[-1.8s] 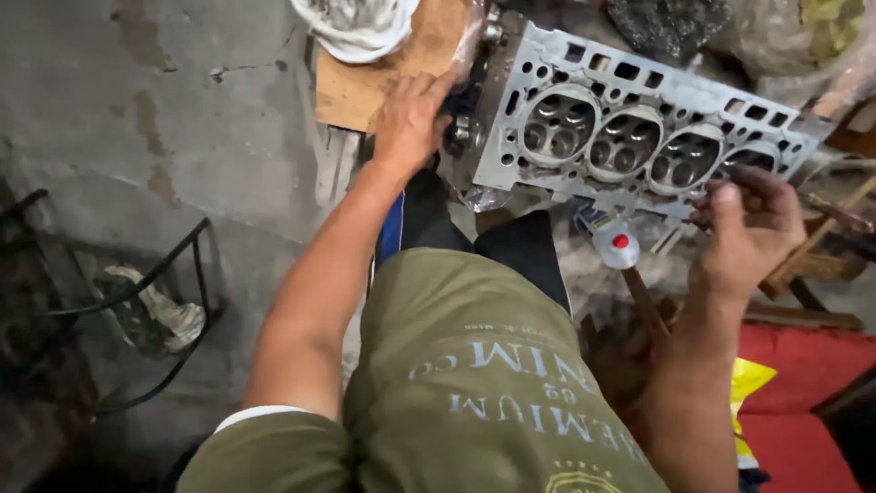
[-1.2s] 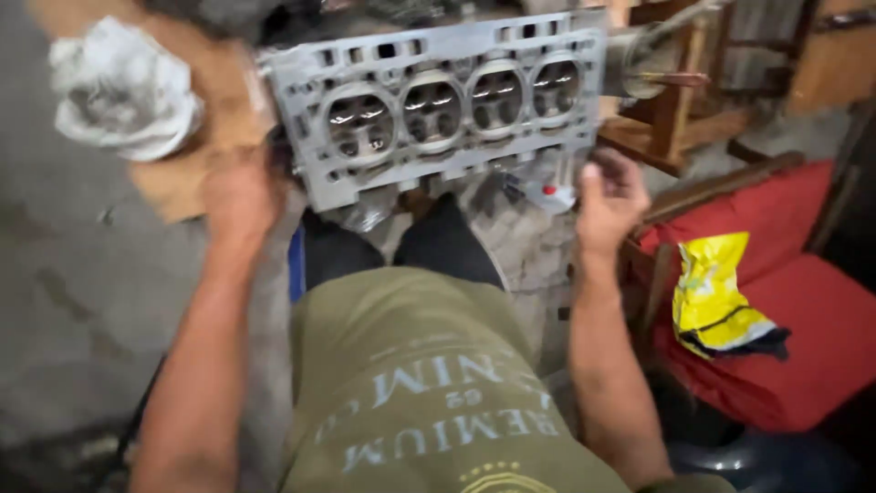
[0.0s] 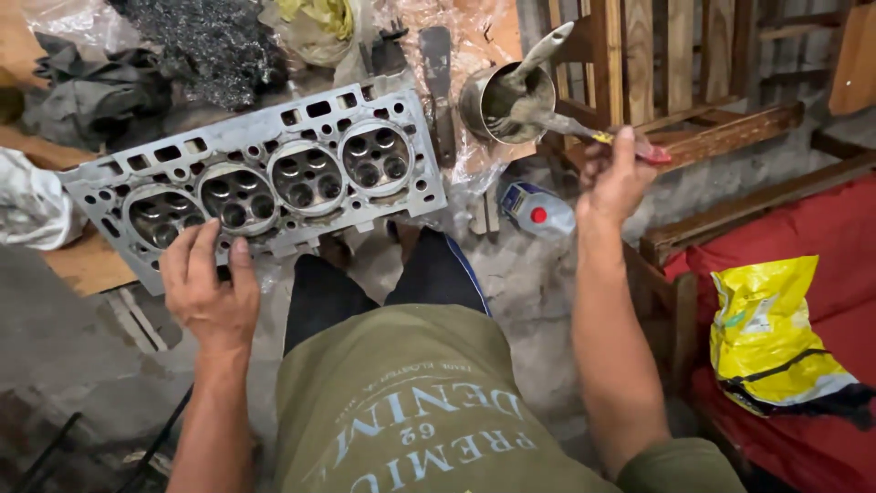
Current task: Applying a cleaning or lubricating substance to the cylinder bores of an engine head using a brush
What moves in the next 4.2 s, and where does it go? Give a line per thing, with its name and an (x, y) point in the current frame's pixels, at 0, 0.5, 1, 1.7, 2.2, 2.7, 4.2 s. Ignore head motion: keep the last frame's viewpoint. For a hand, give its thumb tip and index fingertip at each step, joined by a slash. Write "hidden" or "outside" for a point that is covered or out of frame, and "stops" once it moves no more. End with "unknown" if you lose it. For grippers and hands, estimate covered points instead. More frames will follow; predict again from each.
paintbrush with red and yellow handle: (589, 133) (512, 181) (400, 199) (384, 200) (404, 180) (414, 155) (415, 177)
left hand: (235, 238)/(214, 221) (265, 226)/(223, 181) (271, 232)/(239, 176) (271, 227)/(234, 179) stops
right hand: (625, 130)/(614, 136) (536, 189)/(539, 184) (406, 197)/(402, 193) (384, 204)/(379, 191) (403, 181)/(399, 175) (406, 145)/(413, 166) (405, 167)/(414, 179)

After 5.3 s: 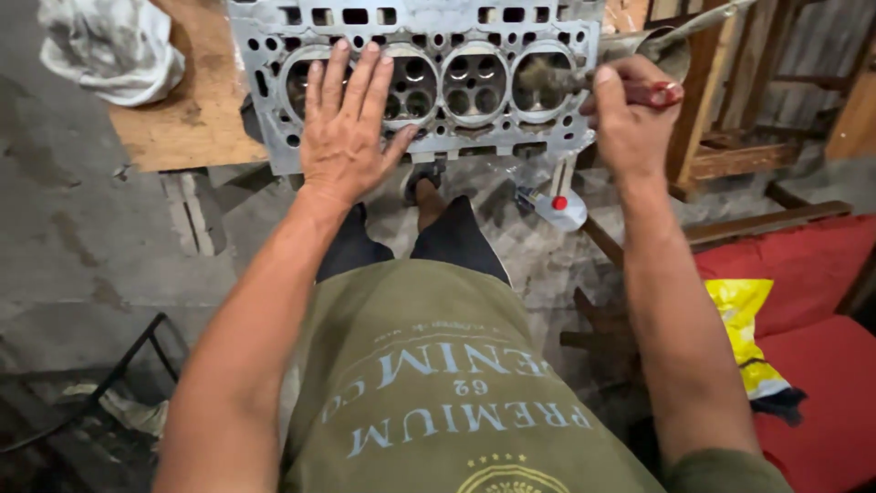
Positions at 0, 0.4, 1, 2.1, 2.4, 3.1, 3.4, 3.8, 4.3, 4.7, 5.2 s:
paintbrush with red and yellow handle: (597, 85) (530, 86) (529, 89) (568, 83) (546, 69) (548, 60) (561, 72) (502, 100) (529, 104) (588, 90) (594, 104)
left hand: (417, 126)/(388, 56) (417, 126)/(382, 56) (386, 133)/(330, 66) (347, 101)/(305, 57) (343, 96)/(308, 56) (328, 97)/(307, 64) (323, 99)/(307, 63) (313, 96)/(304, 59) (262, 114)/(238, 82) (259, 136)/(233, 107) (300, 66)/(259, 24)
right hand: (605, 69)/(596, 85) (532, 73)/(523, 82) (532, 69)/(528, 93) (563, 69)/(560, 95) (536, 59)/(535, 73) (539, 51)/(542, 73) (551, 56)/(553, 75) (490, 98)/(491, 106) (517, 101)/(522, 114) (593, 96)/(597, 90) (604, 105)/(607, 95)

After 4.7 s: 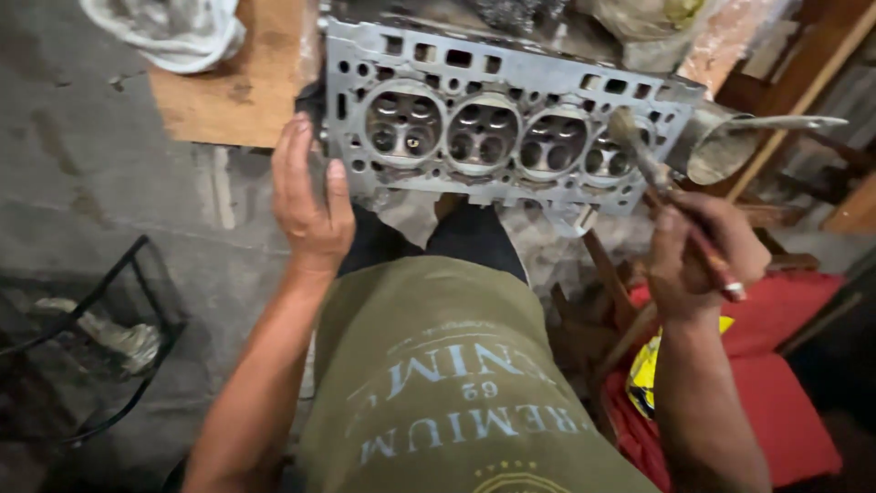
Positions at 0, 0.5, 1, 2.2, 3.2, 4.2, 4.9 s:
paintbrush with red and yellow handle: (672, 200) (670, 207) (682, 190) (525, 193) (636, 208) (788, 213) (738, 167)
left hand: (330, 165)/(308, 129) (386, 98)/(355, 48) (380, 96)/(352, 46) (369, 95)/(350, 44) (366, 208)/(324, 145) (346, 179)/(320, 144) (348, 178)/(326, 147)
right hand: (676, 210)/(681, 202) (679, 213)/(685, 203) (701, 188)/(695, 183) (510, 190)/(508, 189) (608, 198)/(615, 196) (822, 217)/(799, 197) (745, 149)/(722, 148)

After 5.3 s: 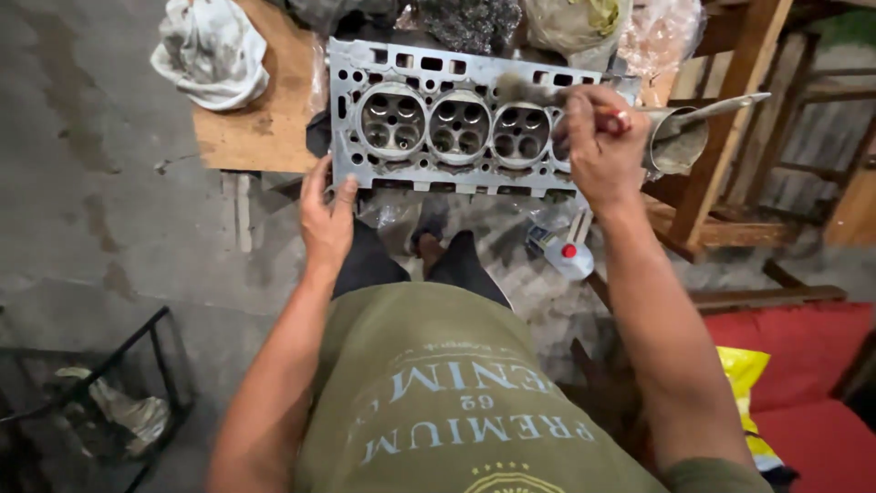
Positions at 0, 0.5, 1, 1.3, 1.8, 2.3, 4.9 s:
paintbrush with red and yellow handle: (561, 100) (614, 130) (560, 137) (443, 70) (412, 42) (457, 101) hidden
left hand: (350, 180)/(331, 158) (355, 183)/(335, 156) (361, 189)/(339, 157) (357, 189)/(336, 155) (358, 188)/(343, 157) (359, 190)/(343, 158) (545, 282)/(557, 267)
right hand: (574, 93)/(559, 101) (619, 138)/(613, 138) (563, 147)/(552, 138) (451, 69)/(444, 64) (402, 39)/(402, 35) (464, 93)/(453, 99) unknown

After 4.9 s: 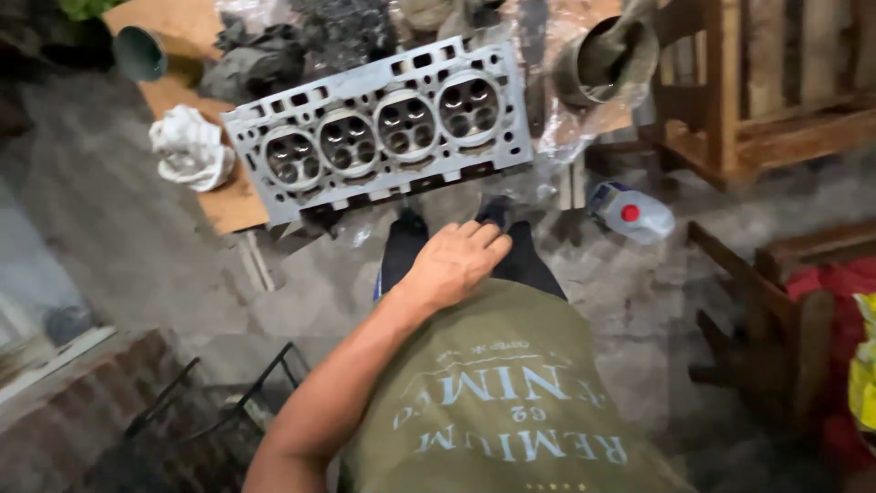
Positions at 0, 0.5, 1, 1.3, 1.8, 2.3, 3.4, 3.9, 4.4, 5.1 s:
paintbrush with red and yellow handle: hidden hidden (774, 163) (595, 165) (240, 166) (357, 165) (414, 137) (411, 130) (399, 120) (400, 117)
metal cup with greenish liquid: (140, 55) (140, 55) (140, 55) (153, 51) (240, 156) (348, 156) (261, 239) (246, 245) (232, 245) (213, 237)
left hand: (492, 262)/(503, 244) (188, 160)/(129, 152) (220, 75)/(99, 40) (198, 60)/(120, 29) (292, 170)/(209, 118) (395, 164)/(311, 122) (310, 234)/(229, 221) (296, 239)/(213, 228) (285, 242)/(203, 225) (264, 233)/(181, 217)

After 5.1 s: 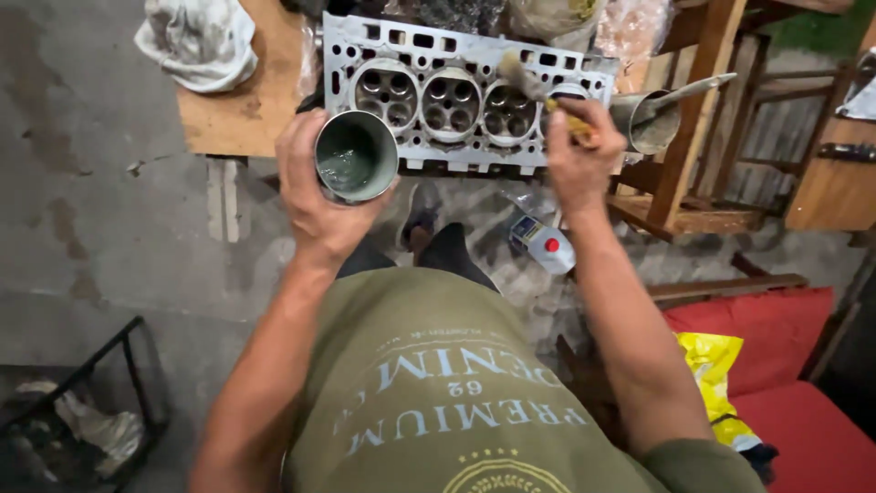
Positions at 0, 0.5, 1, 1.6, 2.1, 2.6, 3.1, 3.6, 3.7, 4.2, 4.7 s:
paintbrush with red and yellow handle: (550, 103) (530, 95) (471, 118) (493, 100) (459, 90) (564, 101) (507, 123) (480, 95) (473, 104) (517, 92) (504, 97)
metal cup with greenish liquid: (356, 156) (337, 147) (319, 143) (300, 143) (313, 148) (376, 137) (421, 126) (375, 117) (371, 117) (373, 117) (377, 120)
left hand: (396, 170)/(322, 119) (381, 167)/(302, 106) (363, 167)/(281, 100) (343, 167)/(260, 101) (355, 171)/(273, 107) (406, 157)/(350, 89) (446, 140)/(401, 80) (403, 123)/(345, 76) (393, 122)/(343, 78) (395, 127)/(345, 78) (399, 135)/(349, 80)
right hand: (559, 111)/(553, 103) (535, 95)/(533, 93) (477, 120)/(475, 116) (497, 93)/(500, 100) (453, 89)/(457, 92) (584, 85)/(583, 91) (516, 116)/(512, 115) (469, 93)/(471, 88) (463, 101)/(462, 106) (519, 83)/(519, 83) (490, 98)/(490, 98)

